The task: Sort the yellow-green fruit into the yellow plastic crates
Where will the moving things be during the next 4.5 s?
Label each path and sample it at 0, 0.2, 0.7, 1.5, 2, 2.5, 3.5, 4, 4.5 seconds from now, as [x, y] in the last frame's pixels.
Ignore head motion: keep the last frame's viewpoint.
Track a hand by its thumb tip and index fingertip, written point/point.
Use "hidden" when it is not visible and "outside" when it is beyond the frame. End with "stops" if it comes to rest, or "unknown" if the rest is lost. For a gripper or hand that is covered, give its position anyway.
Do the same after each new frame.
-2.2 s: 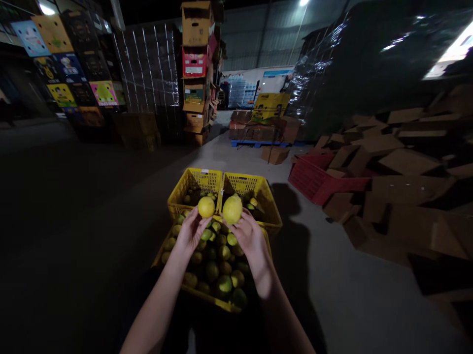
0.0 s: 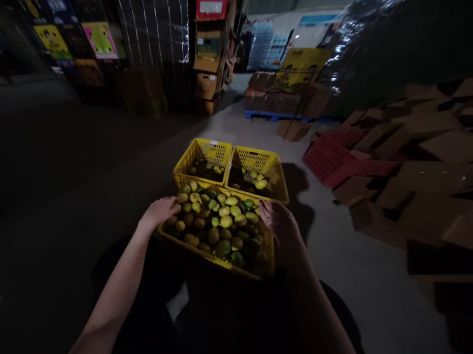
large yellow lemon: [193, 186] [193, 186] [193, 186] [221, 171] [285, 211] [272, 210] [243, 206] hidden hidden
round green lemon: hidden hidden hidden [214, 194] [214, 194] [219, 194] [231, 187] [219, 180] [210, 183]
left hand: [180, 206]/[179, 204] [175, 216]/[173, 214] [193, 189]/[189, 185] [226, 179]/[216, 172] [207, 201]/[209, 194] [218, 204]/[220, 191] [233, 184]/[240, 178] [217, 170]/[224, 184] [207, 166]/[217, 178]

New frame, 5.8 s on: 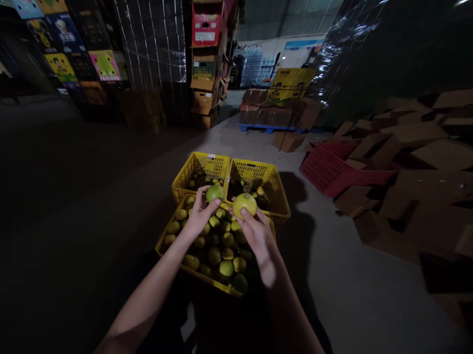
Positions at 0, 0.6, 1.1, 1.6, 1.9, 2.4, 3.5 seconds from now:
large yellow lemon: [245, 206] [243, 208] [252, 211] [274, 218] [282, 221] [275, 228] hidden
round green lemon: [214, 195] [219, 199] [229, 206] [248, 215] [256, 220] [252, 217] [240, 214]
left hand: [221, 198]/[213, 190] [228, 207]/[220, 190] [236, 218]/[233, 197] [256, 229]/[254, 206] [263, 237]/[262, 212] [252, 207]/[257, 215] [247, 217]/[237, 205]
right hand: [241, 208]/[240, 199] [241, 207]/[240, 204] [245, 215]/[249, 207] [262, 222]/[271, 211] [269, 224]/[279, 214] [280, 215]/[259, 222] unknown

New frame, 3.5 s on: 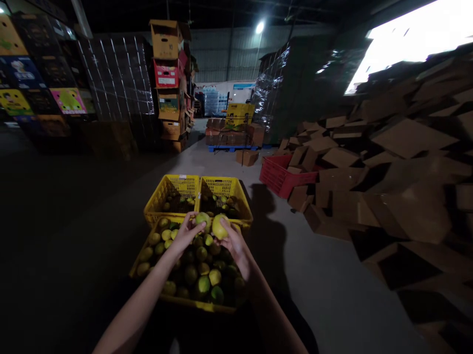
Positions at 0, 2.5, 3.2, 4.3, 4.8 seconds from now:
large green and yellow lemon: hidden hidden hidden [212, 234] [234, 230]
left hand: [206, 223]/[200, 215] [154, 238]/[157, 235] [150, 226]/[154, 223] [130, 221]/[130, 217] [183, 232]/[180, 227]

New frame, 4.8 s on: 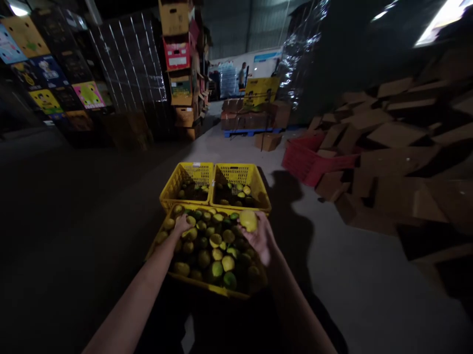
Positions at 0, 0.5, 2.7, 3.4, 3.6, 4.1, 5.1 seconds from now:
large green and yellow lemon: [248, 221] [241, 211] hidden hidden [212, 213] [213, 218] [213, 218]
oval yellow lemon: [191, 221] [194, 222] [185, 209] [187, 207] [187, 210] [187, 215] [184, 213]
left hand: [196, 220]/[194, 215] [197, 228]/[195, 219] [182, 200]/[191, 201] [182, 200]/[189, 196] [183, 203]/[188, 197] [185, 203]/[188, 201] [182, 198]/[188, 201]
right hand: [253, 213]/[249, 212] [243, 200]/[241, 201] unknown

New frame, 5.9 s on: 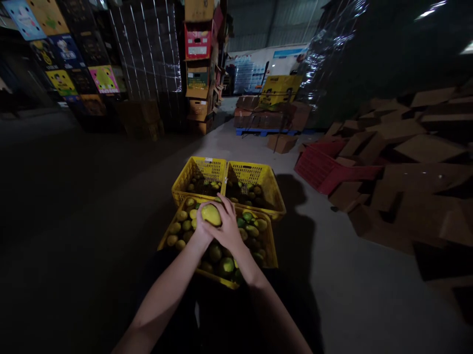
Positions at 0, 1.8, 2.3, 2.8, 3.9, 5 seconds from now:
large green and yellow lemon: hidden [206, 210] [198, 209] [180, 201] hidden hidden
oval yellow lemon: [211, 214] [247, 215] [233, 237] [205, 175] hidden hidden
right hand: [206, 219]/[209, 203] [254, 204]/[247, 200] [239, 217]/[235, 216] [222, 183]/[221, 184] [304, 227]/[304, 221] [225, 240]/[224, 234]

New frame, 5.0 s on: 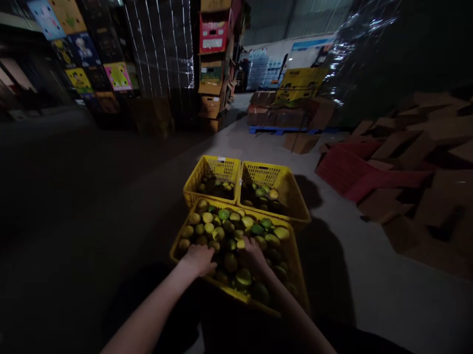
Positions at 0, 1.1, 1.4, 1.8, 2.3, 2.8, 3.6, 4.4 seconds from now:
yellow lemon with green tinge: hidden [321, 228] [336, 232] [318, 232] [264, 219] [250, 215] [255, 215] [254, 218]
small green lemon: hidden hidden hidden [244, 249] [240, 221] [217, 212] [231, 207] [232, 210]
left hand: [216, 263]/[210, 258] [231, 253]/[233, 246] [233, 251]/[235, 244] [248, 258]/[247, 245] [237, 217]/[236, 216] [210, 201]/[225, 204] [218, 191]/[232, 198] [225, 196]/[236, 206]
right hand: [239, 247]/[238, 240] [337, 224]/[318, 221] [349, 236]/[337, 226] [323, 237]/[322, 224] [271, 214]/[266, 215] [261, 204]/[244, 210] [245, 222]/[264, 211] [265, 207]/[248, 212]

